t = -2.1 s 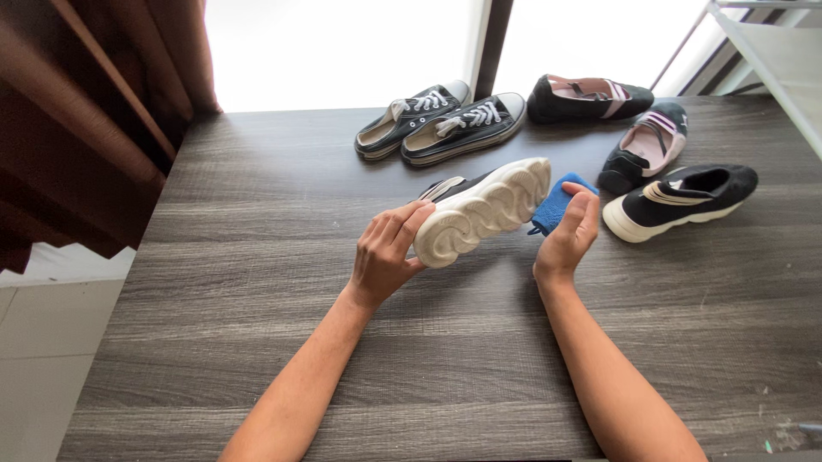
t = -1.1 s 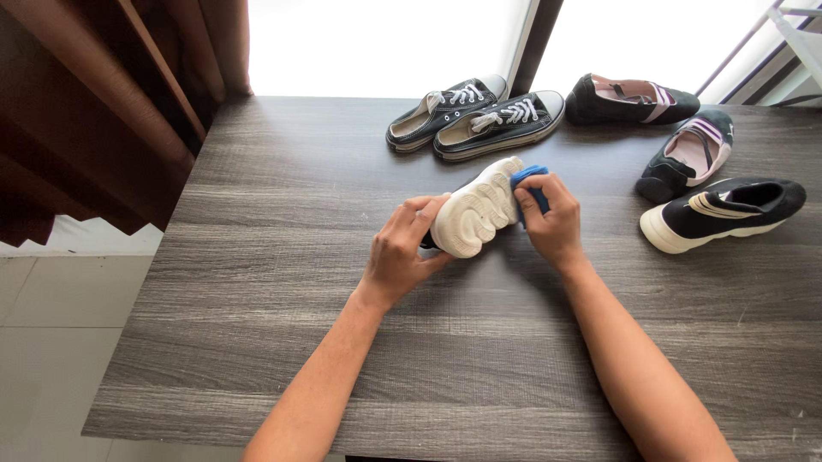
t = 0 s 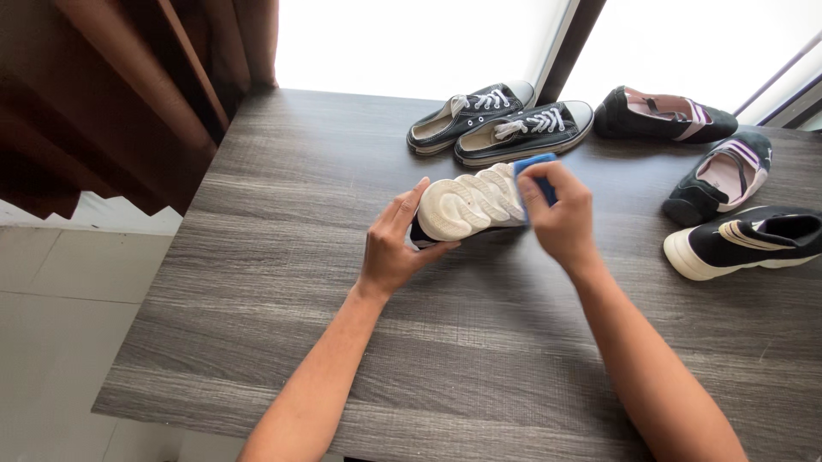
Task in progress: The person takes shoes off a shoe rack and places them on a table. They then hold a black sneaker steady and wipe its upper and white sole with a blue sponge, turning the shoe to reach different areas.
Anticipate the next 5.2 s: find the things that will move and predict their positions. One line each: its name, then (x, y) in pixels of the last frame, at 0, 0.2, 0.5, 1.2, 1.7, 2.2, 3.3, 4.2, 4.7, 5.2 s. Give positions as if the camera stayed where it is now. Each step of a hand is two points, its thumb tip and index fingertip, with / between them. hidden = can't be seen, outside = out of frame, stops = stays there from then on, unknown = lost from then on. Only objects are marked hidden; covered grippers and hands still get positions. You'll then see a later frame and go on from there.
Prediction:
black sneaker with white sole: (473, 205) (484, 202) (473, 209) (465, 204) (493, 224) (483, 228) (484, 217) (494, 216) (489, 206) (493, 189)
blue sponge: (534, 180) (455, 217) (525, 184) (473, 217) (520, 165) (497, 177) (521, 192) (555, 182) (558, 191) (497, 216)
left hand: (462, 244)/(428, 179) (461, 246)/(433, 183) (464, 251)/(436, 185) (467, 237)/(429, 189) (493, 263)/(472, 209) (481, 264)/(467, 215) (438, 238)/(463, 217) (447, 238)/(479, 225) (436, 241)/(450, 200) (460, 241)/(449, 181)
right hand: (520, 179)/(524, 177) (453, 238)/(453, 231) (512, 184)/(517, 180) (462, 240)/(462, 232) (496, 175)/(498, 169) (484, 195)/(486, 189) (508, 195)/(513, 194) (546, 173)/(545, 176) (552, 166)/(548, 167) (486, 211)/(486, 205)

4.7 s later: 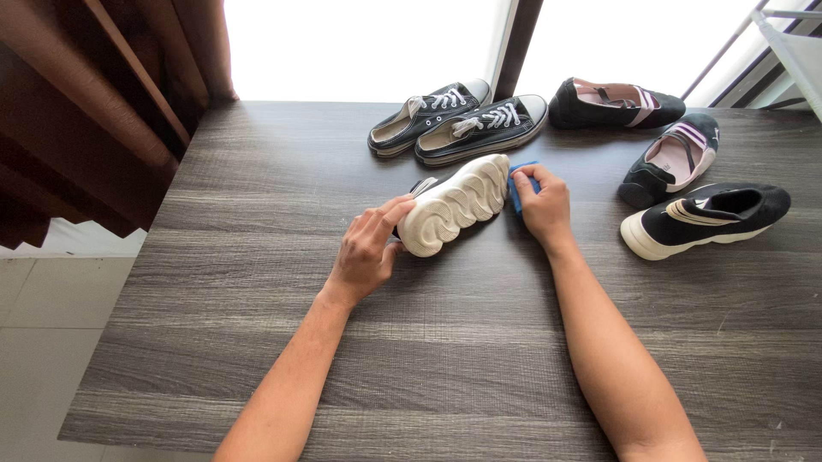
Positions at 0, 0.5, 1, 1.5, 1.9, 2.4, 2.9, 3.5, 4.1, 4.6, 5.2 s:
black sneaker with white sole: (453, 204) (455, 186) (453, 203) (454, 200) (452, 207) (463, 202) (444, 213) (430, 215) (449, 209) (455, 218) (461, 219)
blue sponge: (520, 185) (459, 213) (510, 181) (471, 202) (456, 228) (425, 212) (492, 187) (505, 190) (528, 196) (489, 199) (453, 213)
left hand: (405, 242)/(413, 201) (428, 241)/(411, 182) (456, 257)/(441, 210) (454, 260)/(447, 215) (464, 247)/(431, 201) (448, 234)/(420, 188) (430, 224)/(406, 200) (416, 217)/(384, 190) (433, 252)/(404, 187) (428, 262)/(421, 201) (429, 266)/(424, 205)
right hand: (511, 160)/(508, 161) (449, 208)/(448, 202) (510, 163)/(507, 160) (463, 211)/(469, 206) (449, 250)/(447, 242) (425, 240)/(424, 234) (477, 195)/(480, 192) (490, 189)/(492, 186) (520, 175)/(518, 175) (477, 197)/(481, 192) (449, 227)/(448, 223)

